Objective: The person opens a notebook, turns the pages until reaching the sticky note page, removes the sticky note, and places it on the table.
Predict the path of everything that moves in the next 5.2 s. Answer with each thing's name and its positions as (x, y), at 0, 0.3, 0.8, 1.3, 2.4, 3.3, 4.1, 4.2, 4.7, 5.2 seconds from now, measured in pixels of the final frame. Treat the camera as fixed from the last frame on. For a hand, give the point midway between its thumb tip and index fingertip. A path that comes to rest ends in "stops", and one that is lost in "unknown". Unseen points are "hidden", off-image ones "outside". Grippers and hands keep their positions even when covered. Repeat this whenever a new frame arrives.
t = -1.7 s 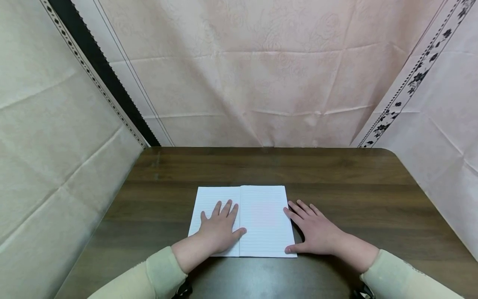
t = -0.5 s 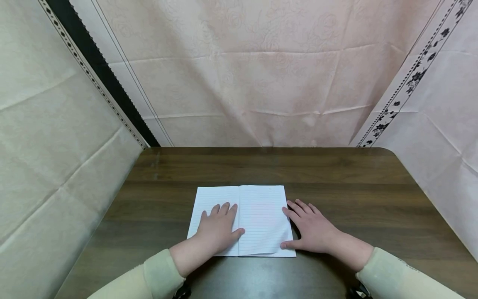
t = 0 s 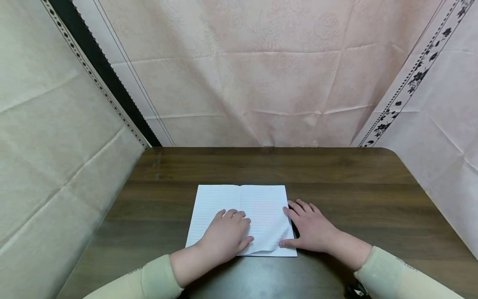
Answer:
left hand: (248, 232) (253, 245) (256, 244) (256, 239) (257, 239) (255, 237) (231, 215) (227, 215) (214, 216) (195, 227)

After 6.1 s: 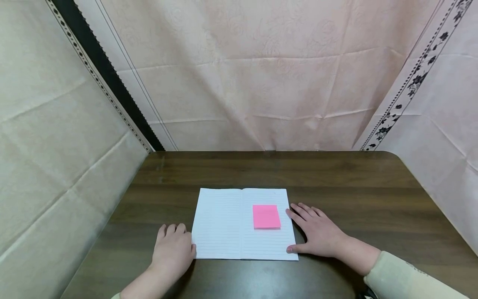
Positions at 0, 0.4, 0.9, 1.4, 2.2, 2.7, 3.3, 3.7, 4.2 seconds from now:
left hand: (189, 246) (189, 249) (189, 241) (224, 224) unknown

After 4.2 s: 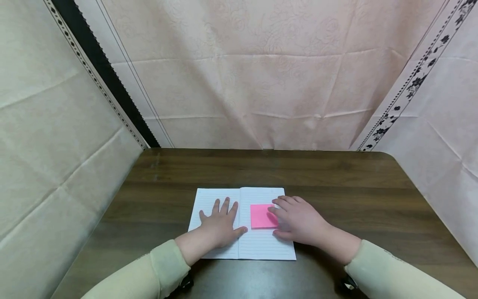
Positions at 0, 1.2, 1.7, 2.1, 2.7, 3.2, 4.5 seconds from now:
pink sticky note: (262, 216) (258, 211) (260, 207) (264, 200) (274, 193) (288, 190) (305, 202)
right hand: (270, 222) (261, 217) (261, 209) (266, 201) (278, 191) (291, 189) (311, 207)

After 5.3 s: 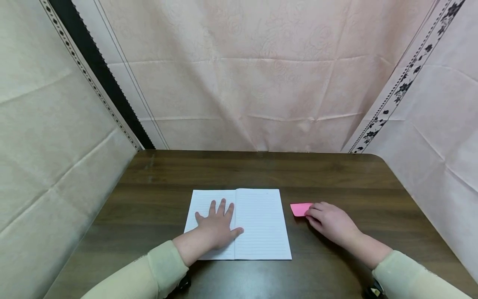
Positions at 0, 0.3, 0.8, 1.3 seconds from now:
right hand: (305, 218) (303, 223) (299, 220) (291, 213)

